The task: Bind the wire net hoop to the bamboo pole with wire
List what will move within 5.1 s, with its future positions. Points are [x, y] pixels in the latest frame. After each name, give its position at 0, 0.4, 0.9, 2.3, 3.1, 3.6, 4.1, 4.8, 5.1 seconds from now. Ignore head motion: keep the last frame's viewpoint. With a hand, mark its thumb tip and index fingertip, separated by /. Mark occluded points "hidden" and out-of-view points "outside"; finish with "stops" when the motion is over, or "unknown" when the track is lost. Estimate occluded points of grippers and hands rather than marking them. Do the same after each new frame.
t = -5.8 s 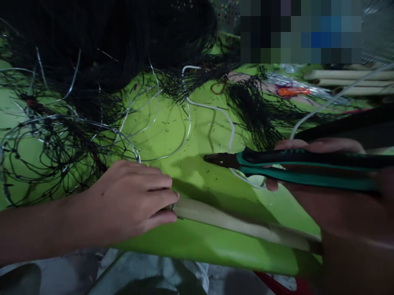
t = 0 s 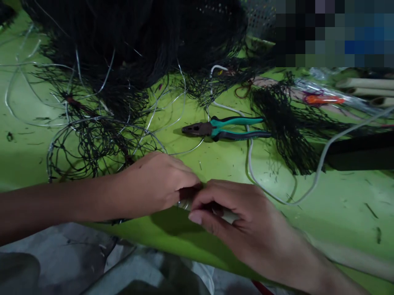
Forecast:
bamboo pole: [317, 248] [194, 206] [372, 276] [322, 242] [314, 226] [340, 254] [344, 252] [348, 266] [380, 289]
wire hoop with black net: [102, 160] [92, 162] [103, 169] [108, 163] [112, 161] [111, 173] [121, 177] [94, 173] [91, 178]
thin binding wire: [186, 204] [195, 206] [196, 207] [196, 200] [202, 205] [202, 207] [199, 205] [195, 203] [198, 201]
left hand: [185, 187]/[182, 196] [186, 184]/[185, 192] [190, 181]/[188, 188] [196, 182]/[197, 186] [186, 198]/[191, 206] [185, 242]/[196, 223] [201, 235]/[205, 217] [173, 221]/[184, 191] [172, 220]/[184, 193]
right hand: [191, 209]/[193, 216] [199, 212]/[203, 215] [203, 207]/[199, 209] [201, 222]/[200, 230] [202, 196]/[205, 205] [195, 188]/[196, 195] [190, 187]/[187, 195] [201, 198]/[202, 209] [200, 198]/[197, 199]

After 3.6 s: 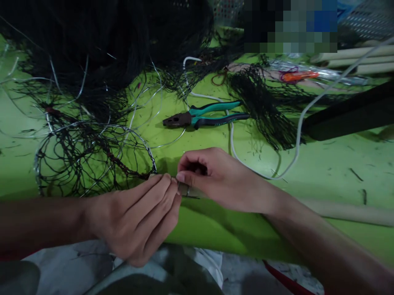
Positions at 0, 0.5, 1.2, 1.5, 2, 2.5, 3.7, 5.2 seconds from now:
bamboo pole: [305, 207] [311, 207] [307, 214] [331, 227] [328, 235] [265, 205] [281, 203] [261, 202]
wire hoop with black net: [92, 168] [97, 168] [74, 169] [74, 175] [75, 164] [87, 161] [90, 160] [89, 164]
thin binding wire: [187, 191] [184, 189] [178, 187] [182, 186] [182, 188] [180, 186] [184, 184] [185, 187]
left hand: [171, 223]/[182, 206] [182, 213]/[189, 199] [159, 207]/[167, 178] [159, 206]/[168, 179] [175, 171]/[171, 175] [182, 172]/[179, 175] [178, 182]/[181, 182] [186, 163]/[179, 172]
right hand: [178, 173]/[181, 181] [175, 174]/[173, 182] [181, 180]/[186, 192] [183, 182]/[181, 184] [184, 183]/[186, 187] [189, 189]/[185, 195] [191, 171]/[188, 184] unknown

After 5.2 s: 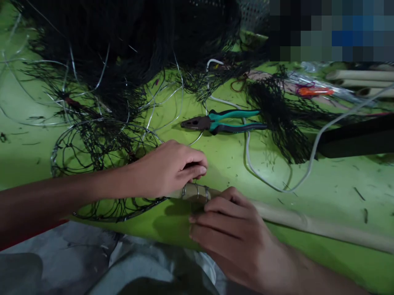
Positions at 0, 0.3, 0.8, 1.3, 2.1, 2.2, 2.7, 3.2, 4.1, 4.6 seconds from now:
bamboo pole: [289, 220] [297, 229] [332, 236] [312, 226] [303, 238] [300, 235] [326, 242] [328, 231] [382, 281] [393, 291]
wire hoop with black net: [105, 162] [104, 160] [99, 163] [111, 165] [109, 165] [109, 165] [108, 162] [107, 164] [101, 173] [102, 170]
thin binding wire: [203, 194] [207, 203] [212, 204] [208, 204] [204, 204] [205, 204] [207, 202] [203, 201] [203, 208] [199, 206]
left hand: [205, 170]/[196, 178] [213, 181]/[206, 189] [219, 177]/[211, 187] [215, 180]/[209, 190] [203, 183]/[204, 190] [203, 181]/[203, 187] [209, 185]/[205, 189] [202, 180]/[201, 186] [205, 203]/[196, 201] [202, 197]/[200, 202]

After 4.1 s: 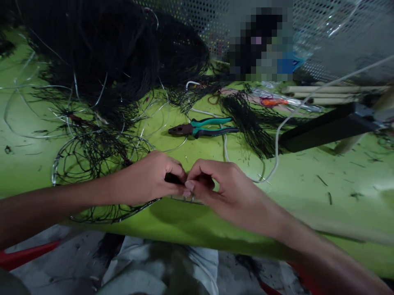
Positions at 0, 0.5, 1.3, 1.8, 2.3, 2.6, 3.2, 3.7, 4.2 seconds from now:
green and black pliers: [201, 128] [201, 128] [203, 126] [63, 117] [83, 119] [83, 119] [83, 119] [83, 119] hidden
bamboo pole: [308, 223] [314, 228] [267, 222] [244, 216] [277, 219] [280, 218] [261, 219] [272, 227] [267, 221]
wire hoop with black net: [102, 170] [103, 167] [107, 170] [101, 166] [103, 164] [107, 165] [101, 167] [100, 173] [101, 173]
left hand: [191, 193]/[184, 193] [187, 187]/[187, 193] [194, 186]/[188, 190] [190, 186]/[186, 190] [191, 184]/[183, 191] [188, 184]/[189, 189] [184, 176]/[199, 172] [184, 203]/[202, 174] [185, 199]/[196, 183]
right hand: [193, 180]/[194, 184] [195, 195]/[192, 193] [217, 133]/[212, 117] [84, 119]/[87, 102] [198, 197]/[195, 193] [199, 204]/[198, 200] [189, 197]/[190, 190] [197, 208]/[189, 198] [200, 207]/[191, 197]

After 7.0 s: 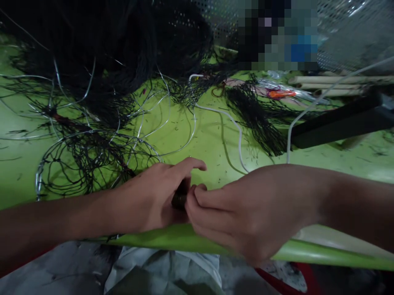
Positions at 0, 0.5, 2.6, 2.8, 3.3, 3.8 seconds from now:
bamboo pole: [314, 235] [181, 200] [290, 237] [276, 230] [312, 215] [293, 197]
wire hoop with black net: [95, 176] [87, 184] [90, 182] [92, 181] [108, 171] [114, 163]
thin binding wire: hidden hidden [194, 204] [194, 204] [199, 212] [200, 208]
left hand: [189, 211]/[209, 172] [192, 216]/[207, 163] [188, 215]/[189, 184] [191, 217]/[196, 181] [196, 207]/[196, 205] [200, 199]/[197, 201]
right hand: [213, 230]/[205, 213] [196, 211]/[201, 213] [202, 192]/[196, 194] [221, 191]/[217, 191] [214, 206]/[200, 200] [237, 215]/[209, 202]

